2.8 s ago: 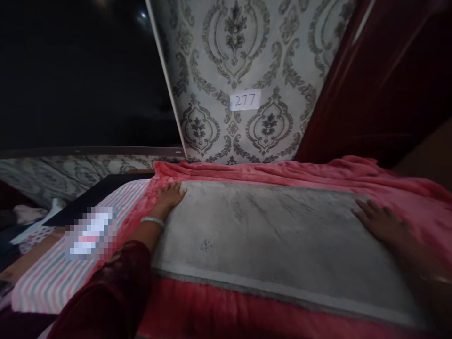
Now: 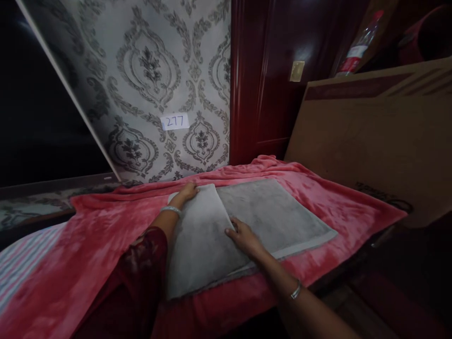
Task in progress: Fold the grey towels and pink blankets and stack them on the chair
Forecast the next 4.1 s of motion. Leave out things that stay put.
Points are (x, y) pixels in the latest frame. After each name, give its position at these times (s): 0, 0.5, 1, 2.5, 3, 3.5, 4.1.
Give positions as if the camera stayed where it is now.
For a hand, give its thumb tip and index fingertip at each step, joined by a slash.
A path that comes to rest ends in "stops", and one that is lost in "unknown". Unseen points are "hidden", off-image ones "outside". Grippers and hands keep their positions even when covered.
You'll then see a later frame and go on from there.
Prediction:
grey towel: (237, 224) (244, 227) (246, 226) (238, 218) (186, 243) (189, 244) (192, 242)
left hand: (201, 190)/(199, 190) (214, 191)/(213, 192) (189, 193)/(185, 196) (188, 186)/(187, 190) unknown
right hand: (226, 232)/(221, 222) (245, 231)/(242, 222) (247, 233)/(245, 221) (174, 273)/(170, 249) outside/(63, 330) (166, 290)/(165, 257) (260, 229)/(258, 219)

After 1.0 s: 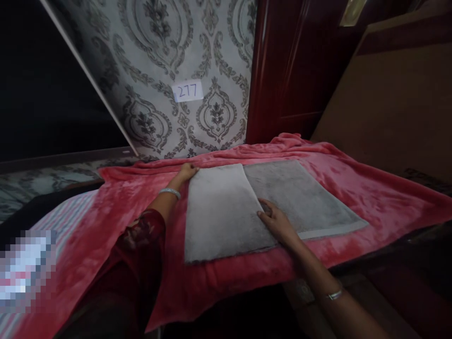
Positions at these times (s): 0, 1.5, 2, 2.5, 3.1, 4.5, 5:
grey towel: (258, 205) (251, 197) (197, 216) (200, 218) (204, 216) (180, 226) (173, 229)
right hand: (259, 212)/(257, 201) (187, 241)/(183, 220) (95, 292)/(100, 273) (180, 254)/(179, 226) (273, 210)/(272, 200) (154, 278)/(148, 270) (140, 282)/(136, 282)

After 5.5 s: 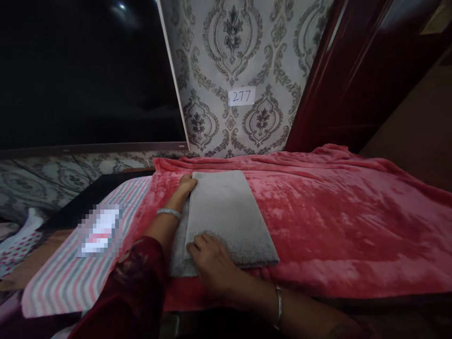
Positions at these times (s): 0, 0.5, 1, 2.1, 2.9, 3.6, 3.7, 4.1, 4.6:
left hand: (197, 185)/(198, 182) (219, 187)/(221, 175) (225, 197)/(227, 185) (220, 266)/(237, 246) (217, 270)/(221, 240) (247, 274)/(257, 244) (256, 278)/(264, 244) (257, 280)/(264, 248) (212, 269)/(215, 243)
right hand: (193, 259)/(189, 257) (213, 241)/(205, 218) (220, 290)/(204, 251) (216, 186)/(210, 179) (194, 187)/(187, 181) (240, 221)/(225, 212) (236, 217)/(223, 208) (228, 176)/(223, 172) (198, 227)/(184, 221)

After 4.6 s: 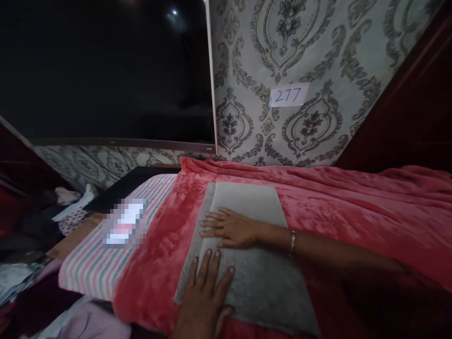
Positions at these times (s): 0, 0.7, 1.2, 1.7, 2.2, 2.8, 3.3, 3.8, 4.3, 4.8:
grey towel: (246, 247) (242, 243) (245, 237) (315, 225) (314, 273) stops
left hand: (225, 297)/(233, 270) (196, 257)/(187, 234) (202, 258)/(201, 243) (225, 247)/(238, 238) (255, 226)/(255, 206) (266, 233)/(263, 212) (269, 212)/(264, 197) (270, 215)/(265, 200) (269, 257)/(269, 234) (269, 262)/(269, 237)
right hand: (216, 245)/(201, 232) (234, 193)/(230, 188) (248, 176)/(245, 173) (401, 211)/(385, 210) (314, 245)/(301, 214) (354, 259)/(355, 236) (274, 214)/(274, 199) (344, 228)/(349, 214) (280, 273)/(283, 241) (408, 322)/(398, 285)

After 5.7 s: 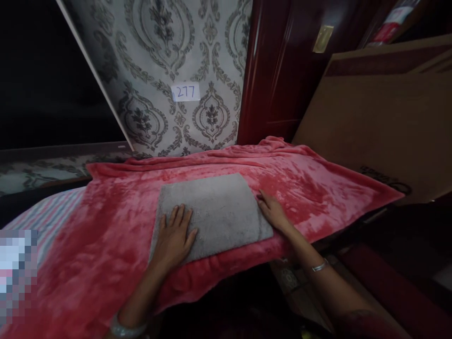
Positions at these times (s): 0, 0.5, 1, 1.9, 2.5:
grey towel: (210, 213) (209, 218) (209, 215) (222, 206) (216, 214)
left hand: (193, 228)/(190, 210) (163, 210)/(160, 206) unknown
right hand: (258, 201)/(255, 190) (246, 195)/(242, 190) (246, 187)/(242, 184) (241, 225)/(239, 223) (264, 248)/(260, 260)

